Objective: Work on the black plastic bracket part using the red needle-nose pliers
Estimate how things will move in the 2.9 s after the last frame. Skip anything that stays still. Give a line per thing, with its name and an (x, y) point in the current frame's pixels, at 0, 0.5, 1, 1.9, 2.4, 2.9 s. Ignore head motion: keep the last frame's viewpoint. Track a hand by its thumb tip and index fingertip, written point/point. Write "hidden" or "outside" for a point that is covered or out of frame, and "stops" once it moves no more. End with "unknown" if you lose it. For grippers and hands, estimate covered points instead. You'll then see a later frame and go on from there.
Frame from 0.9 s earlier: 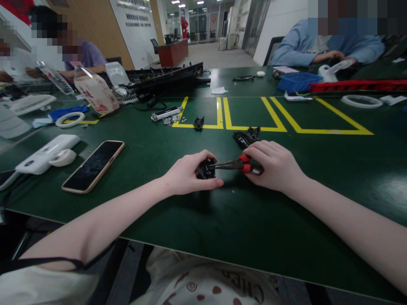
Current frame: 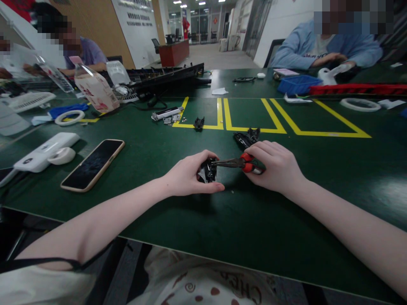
red needle-nose pliers: (241, 163) (243, 163) (242, 167) hidden hidden (256, 212)
black plastic bracket: (207, 170) (207, 170) (204, 172) (250, 151) (252, 137) (250, 133)
left hand: (223, 187)/(218, 160) (223, 189)/(220, 158) (222, 189)/(220, 156) (239, 164)/(231, 142) (254, 151)/(243, 123) (204, 128)/(200, 118)
right hand: (246, 164)/(243, 158) (245, 167)/(244, 160) (242, 175)/(241, 169) unknown

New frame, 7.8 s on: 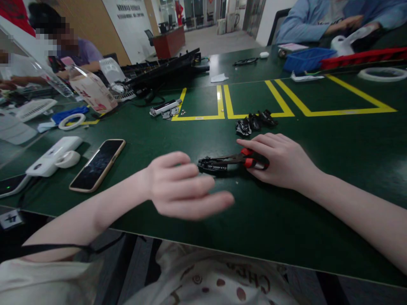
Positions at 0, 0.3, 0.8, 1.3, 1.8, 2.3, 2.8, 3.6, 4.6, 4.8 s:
red needle-nose pliers: (242, 158) (242, 158) (242, 156) (243, 152) (246, 151) (245, 159) (250, 151) (248, 157) stops
left hand: (211, 196)/(210, 184) (202, 149)/(199, 152) (213, 171)/(220, 147) (232, 183)/(213, 124) (229, 176)/(213, 121) (203, 158)/(206, 137) (222, 182)/(217, 148) (216, 186)/(224, 156) (223, 195)/(225, 154) (223, 196)/(224, 160)
right hand: (249, 161)/(238, 141) (249, 161)/(239, 142) (249, 160)/(240, 143) (248, 158)/(243, 143) (248, 157)/(245, 143) (254, 160)/(245, 146) (256, 156)/(253, 143) (254, 162)/(252, 152) (254, 162)/(250, 155) (252, 163)/(249, 157)

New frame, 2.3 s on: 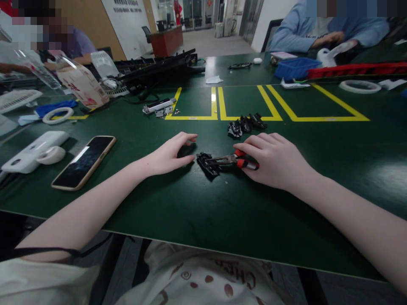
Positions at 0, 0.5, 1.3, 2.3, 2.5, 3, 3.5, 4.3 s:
red needle-nose pliers: (235, 159) (240, 151) (238, 157) (237, 160) (237, 160) (237, 159) (236, 160) (233, 160)
black plastic bracket: (207, 166) (206, 164) (204, 168) (200, 170) stops
left hand: (194, 156)/(199, 136) (213, 181)/(209, 148) (206, 184)/(215, 156) (212, 193)/(216, 154) (212, 194)/(215, 159) (209, 188)/(214, 163) stops
right hand: (243, 161)/(236, 147) (246, 156)/(244, 144) (244, 162)/(242, 153) (243, 162)/(240, 155) (242, 163)/(239, 157) (242, 165)/(241, 159) (240, 166)/(240, 161) (237, 168)/(237, 162)

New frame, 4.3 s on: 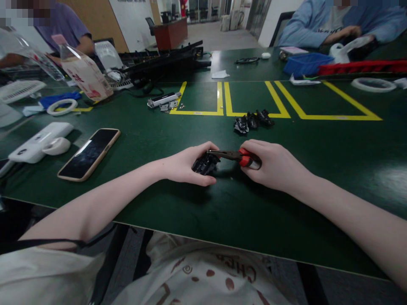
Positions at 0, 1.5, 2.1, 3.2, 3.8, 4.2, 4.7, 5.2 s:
left hand: (217, 182)/(220, 158) (223, 177)/(221, 156) (222, 182)/(221, 153) (223, 186)/(221, 155) (221, 186)/(221, 156) (220, 187)/(220, 154) (222, 185)/(221, 156) (223, 188)/(221, 153)
right hand: (243, 164)/(244, 159) (248, 157)/(245, 151) (244, 164)/(243, 160) (246, 164)/(246, 160) (245, 165)/(244, 158) (244, 166)/(245, 162) (248, 161)/(247, 156) (243, 166)/(244, 164)

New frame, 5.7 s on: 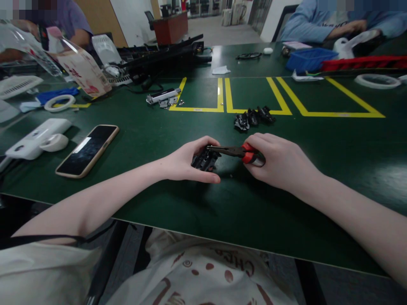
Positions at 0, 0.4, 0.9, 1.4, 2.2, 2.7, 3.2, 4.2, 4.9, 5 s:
red needle-nose pliers: (242, 152) (241, 153) (239, 153) (244, 147) (249, 144) (244, 154) (244, 148) (255, 150) (249, 151) (247, 152)
left hand: (222, 182)/(221, 151) (223, 184)/(221, 149) (221, 184)/(223, 151) (210, 190)/(222, 148) (196, 171)/(213, 137) unknown
right hand: (248, 159)/(247, 153) (243, 162)/(245, 159) (239, 163)/(241, 154) (243, 156)/(240, 145) (243, 152)/(242, 139) (242, 158)/(243, 153) (237, 153)/(241, 147) (251, 151)/(245, 145) (241, 155)/(243, 147) (238, 155)/(240, 148)

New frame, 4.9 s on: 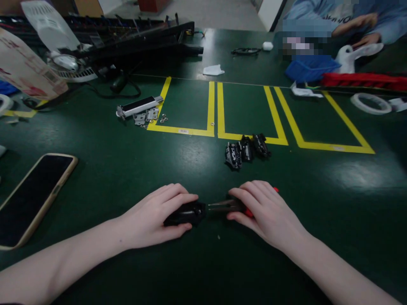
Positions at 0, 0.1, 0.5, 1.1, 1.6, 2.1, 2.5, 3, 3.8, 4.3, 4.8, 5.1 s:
red needle-nose pliers: (237, 205) (234, 205) (231, 206) (231, 207) (229, 207) (227, 208) (225, 208) (225, 213) stops
left hand: (184, 221)/(198, 200) (183, 219)/(198, 198) (186, 219)/(198, 202) (193, 219)/(198, 200) (195, 220)/(196, 205) (201, 225)/(196, 200) (199, 227)/(196, 203) (197, 231)/(194, 209) (196, 230)/(195, 206) (198, 229)/(196, 206) (196, 227)/(196, 205) (197, 231)/(196, 206)
right hand: (227, 211)/(230, 194) (224, 211)/(227, 194) (222, 211)/(224, 196) (223, 212)/(227, 200) (220, 212)/(228, 204) (218, 211)/(226, 204) (216, 214)/(226, 207) (217, 218)/(226, 216) (216, 220)/(225, 209) (218, 217)/(226, 212) stops

